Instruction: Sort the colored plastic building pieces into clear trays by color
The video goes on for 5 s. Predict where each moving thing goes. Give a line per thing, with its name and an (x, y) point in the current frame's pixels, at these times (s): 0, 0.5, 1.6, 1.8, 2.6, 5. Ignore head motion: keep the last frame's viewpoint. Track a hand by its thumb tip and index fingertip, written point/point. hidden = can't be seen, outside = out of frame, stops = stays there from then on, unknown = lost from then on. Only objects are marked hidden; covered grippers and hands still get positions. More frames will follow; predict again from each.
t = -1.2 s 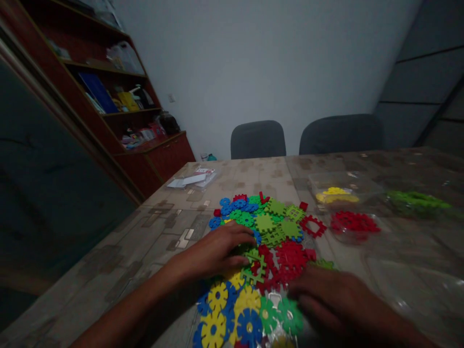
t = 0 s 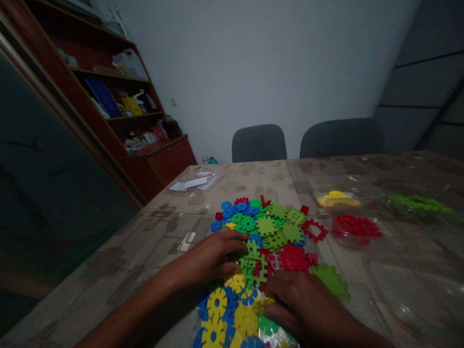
yellow flower-shaped piece: (262, 304) (337, 205) hidden hidden hidden hidden
left hand: (239, 269)/(250, 256) (241, 285)/(257, 275) (233, 275)/(251, 262) (231, 265)/(244, 258) (222, 253)/(234, 244) (270, 290)/(288, 258)
right hand: (269, 309)/(270, 309) (345, 214)/(343, 220) (310, 248)/(295, 249) (255, 330)/(244, 319) (234, 281)/(230, 266) unknown

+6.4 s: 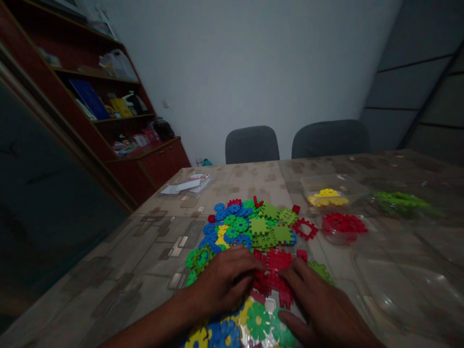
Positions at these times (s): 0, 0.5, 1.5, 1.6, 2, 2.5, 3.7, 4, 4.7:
red square building piece: (286, 288) (285, 293) (288, 320) (291, 321) (291, 292) (340, 217) (340, 222) stops
red square frame piece: hidden hidden (255, 265) (256, 265) (253, 262) (255, 267) (242, 271) stops
left hand: (255, 275)/(268, 273) (255, 271)/(266, 266) (252, 265)/(263, 257) (251, 265)/(263, 257) (249, 260)/(261, 251) (250, 262)/(263, 257) (226, 241)/(235, 235) (234, 250)/(241, 245) (242, 259)/(250, 259)
right hand: (296, 309)/(281, 282) (295, 296)/(279, 288) (311, 330)/(285, 314) (311, 330)/(289, 314) (304, 300)/(289, 286) (359, 218)/(342, 211) (265, 265)/(251, 256) (264, 263)/(255, 264) (274, 261)/(276, 271)

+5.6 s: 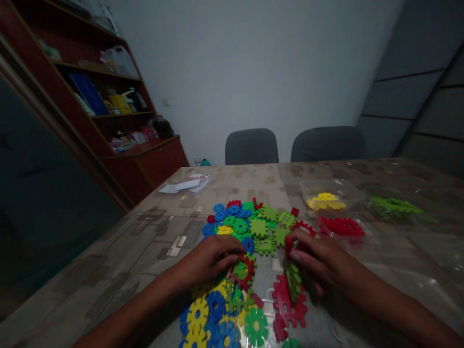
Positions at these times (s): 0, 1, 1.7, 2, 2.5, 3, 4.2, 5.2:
light green square window piece: (293, 280) (270, 312) (267, 288) (260, 295) (254, 315) (257, 321) stops
small red block piece: (280, 329) (280, 329) (280, 329) (280, 329) (275, 300) (272, 282) hidden hidden
left hand: (240, 258)/(248, 259) (235, 264)/(248, 253) (239, 269)/(250, 260) (238, 268)/(250, 260) (238, 266)/(250, 257) (237, 266)/(250, 258) (219, 234)/(227, 230) (215, 229)/(223, 221)
right hand: (287, 257)/(289, 265) (296, 271)/(284, 267) (283, 292)/(270, 291) (275, 316)/(265, 306) (282, 337)/(274, 333) (279, 315)/(281, 318) unknown

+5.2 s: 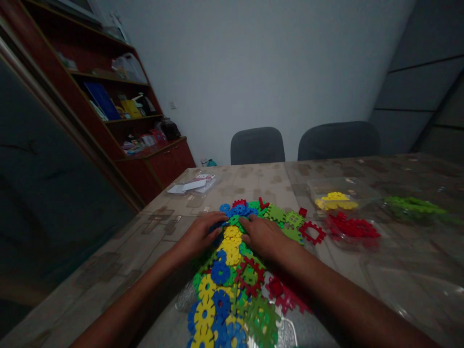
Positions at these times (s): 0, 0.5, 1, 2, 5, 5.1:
bunch of green flower pieces: hidden (252, 235) (252, 239) (433, 218) (459, 247) (459, 247)
left hand: (222, 229)/(229, 221) (226, 235)/(233, 230) (226, 230)/(233, 227) (229, 231)/(233, 228) (224, 226)/(231, 224) (224, 226)/(230, 224)
right hand: (241, 237)/(241, 225) (264, 240)/(263, 247) (258, 261)/(247, 244) (439, 213)/(442, 241) unknown

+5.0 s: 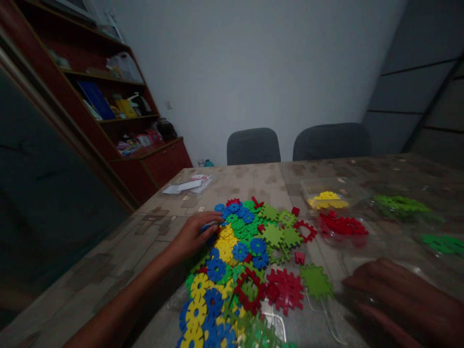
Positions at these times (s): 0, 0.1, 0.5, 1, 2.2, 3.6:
bunch of green flower pieces: hidden hidden hidden hidden (241, 266) (253, 281)
left hand: (218, 226)/(224, 224) (217, 226)/(223, 223) (211, 222)/(214, 211) (217, 228)/(224, 227) (220, 230)/(224, 231) (220, 231)/(226, 232)

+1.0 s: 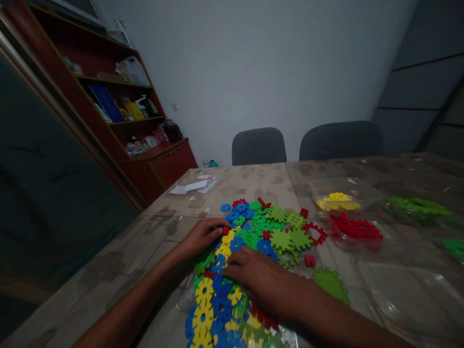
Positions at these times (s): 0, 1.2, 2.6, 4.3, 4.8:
bunch of green flower pieces: hidden (251, 268) (263, 284) hidden outside
right hand: (233, 284)/(221, 280) (258, 280)/(240, 262) (271, 296)/(253, 279) unknown

